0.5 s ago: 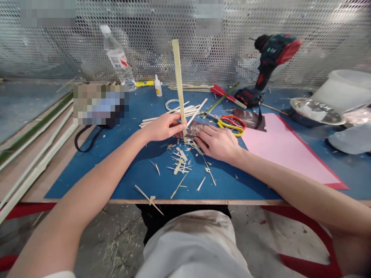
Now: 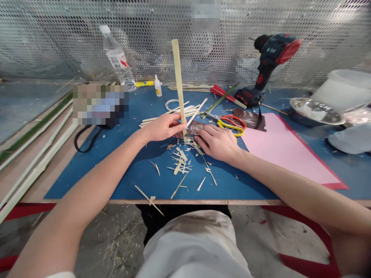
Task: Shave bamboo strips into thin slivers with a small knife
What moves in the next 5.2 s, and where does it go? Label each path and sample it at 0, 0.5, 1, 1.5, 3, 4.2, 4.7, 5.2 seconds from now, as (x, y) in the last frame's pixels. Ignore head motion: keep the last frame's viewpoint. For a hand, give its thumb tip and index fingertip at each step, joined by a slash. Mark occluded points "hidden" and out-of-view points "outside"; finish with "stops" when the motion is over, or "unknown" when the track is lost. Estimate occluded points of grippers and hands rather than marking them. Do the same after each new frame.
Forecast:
flat bamboo strip with one green side: (180, 90) (180, 90) (179, 91) (160, 75) outside (178, 83) (181, 89) (183, 90)
yellow and black utility knife: (194, 137) (193, 139) (207, 128) hidden (230, 138) stops
left hand: (187, 128)/(186, 128) (187, 129)/(186, 129) (187, 128)/(185, 129) (179, 112)/(176, 114) (176, 90)/(175, 88) (192, 122)/(191, 122) (191, 126)/(190, 126) (192, 128)/(191, 128)
right hand: (198, 138)/(200, 136) (196, 141)/(198, 140) (207, 131)/(208, 131) (204, 137)/(202, 134) (121, 173)/(129, 147) unknown

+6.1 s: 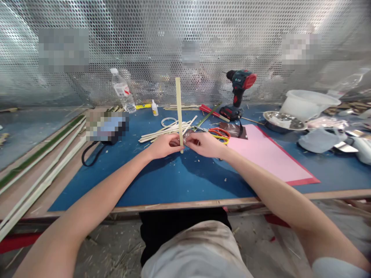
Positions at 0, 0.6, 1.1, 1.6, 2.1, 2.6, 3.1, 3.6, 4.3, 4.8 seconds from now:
flat bamboo strip with one green side: (180, 116) (180, 115) (177, 116) (203, 121) (190, 124) (193, 119) (181, 122) (166, 132) (167, 118) (170, 121)
yellow and black utility knife: (215, 145) (215, 145) (215, 145) (215, 145) (215, 145) (215, 145) (215, 145) (215, 145) (212, 138) (210, 134)
left hand: (185, 149)/(186, 144) (184, 146)/(184, 145) (184, 146)/(184, 144) (178, 144)/(179, 145) (171, 130)/(175, 126) (164, 124)/(167, 121) (160, 122)/(162, 118) (158, 116)/(156, 114) (168, 118)/(168, 113) (172, 118)/(173, 116)
right hand: (189, 144)/(188, 145) (187, 148)/(186, 150) (191, 138)/(194, 145) (199, 122)/(197, 125) (211, 118)/(206, 119) (231, 109)/(220, 111) (211, 122)/(204, 124) (186, 160)/(180, 158) (190, 149)/(186, 146) (210, 136)/(211, 134)

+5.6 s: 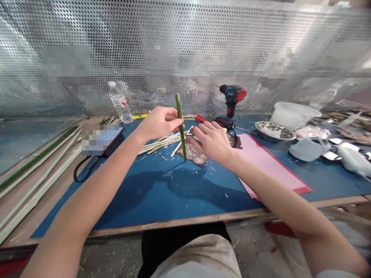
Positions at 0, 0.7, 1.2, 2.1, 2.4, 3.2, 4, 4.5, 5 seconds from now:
yellow and black utility knife: (195, 137) (189, 140) (193, 141) (191, 165) (193, 154) (189, 165) (191, 163) (192, 148) (191, 162)
left hand: (184, 122)/(184, 124) (184, 130)/(184, 131) (185, 132)/(185, 134) (187, 135)/(185, 140) (187, 132)/(187, 135) (187, 130)/(187, 136) (188, 129)/(186, 133) (186, 128)/(186, 133) (185, 127)/(184, 132)
right hand: (189, 137)/(192, 135) (189, 143)/(192, 141) (195, 148)/(190, 139) (190, 165)/(197, 162) (193, 157)/(199, 153) (191, 167)/(198, 165) (192, 166)/(199, 164) (192, 150)/(199, 148) (190, 163)/(197, 162)

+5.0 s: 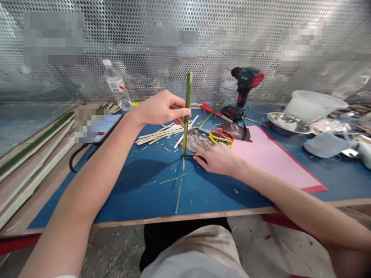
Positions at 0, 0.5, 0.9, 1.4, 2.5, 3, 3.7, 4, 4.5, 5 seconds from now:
yellow and black utility knife: (197, 155) (197, 150) (197, 156) (196, 156) (203, 126) (199, 155) (203, 131) (198, 154) (199, 147) (198, 156)
right hand: (195, 156)/(202, 154) (197, 151)/(204, 150) (196, 158)/(203, 157) (196, 158)/(203, 158) (198, 128)/(210, 127) (193, 157)/(203, 153) (197, 132)/(210, 134) (193, 153)/(203, 150) (194, 147)/(203, 144) (193, 157)/(201, 154)

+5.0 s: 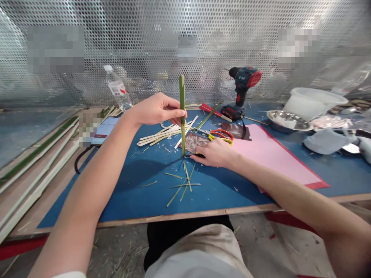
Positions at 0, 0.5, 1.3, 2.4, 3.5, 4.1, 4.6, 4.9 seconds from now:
yellow and black utility knife: (198, 155) (199, 146) (198, 150) (196, 148) (197, 155) (197, 154) (199, 154) (199, 152)
left hand: (185, 115)/(186, 120) (183, 115)/(185, 119) (185, 114)/(186, 120) (184, 114)/(186, 119) (182, 114)/(184, 119) (181, 114)/(183, 119) stops
right hand: (192, 156)/(201, 153) (194, 148)/(202, 144) (193, 151)/(201, 148) (192, 149)/(202, 147) (192, 156)/(202, 154) (192, 155)/(203, 153) (195, 157)/(203, 153) (195, 153)/(203, 151)

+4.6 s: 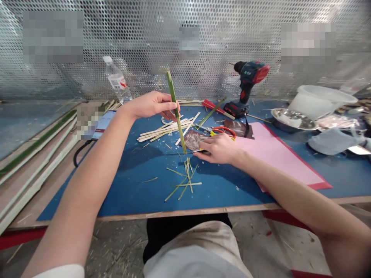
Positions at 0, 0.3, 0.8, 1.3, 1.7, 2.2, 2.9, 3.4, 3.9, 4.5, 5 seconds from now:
flat bamboo strip with one green side: (177, 112) (178, 112) (177, 113) (177, 113) (176, 114) (176, 114) (179, 112) (180, 114) (190, 113) (188, 113) (186, 113)
left hand: (178, 108)/(180, 113) (180, 108)/(182, 113) (179, 107)/(181, 113) (178, 107)/(180, 113) (177, 108)/(179, 113) (178, 107)/(179, 113) (182, 107)/(182, 112) (182, 106)/(184, 111) (195, 103)/(194, 111) (194, 100)/(193, 111) (191, 100)/(190, 111)

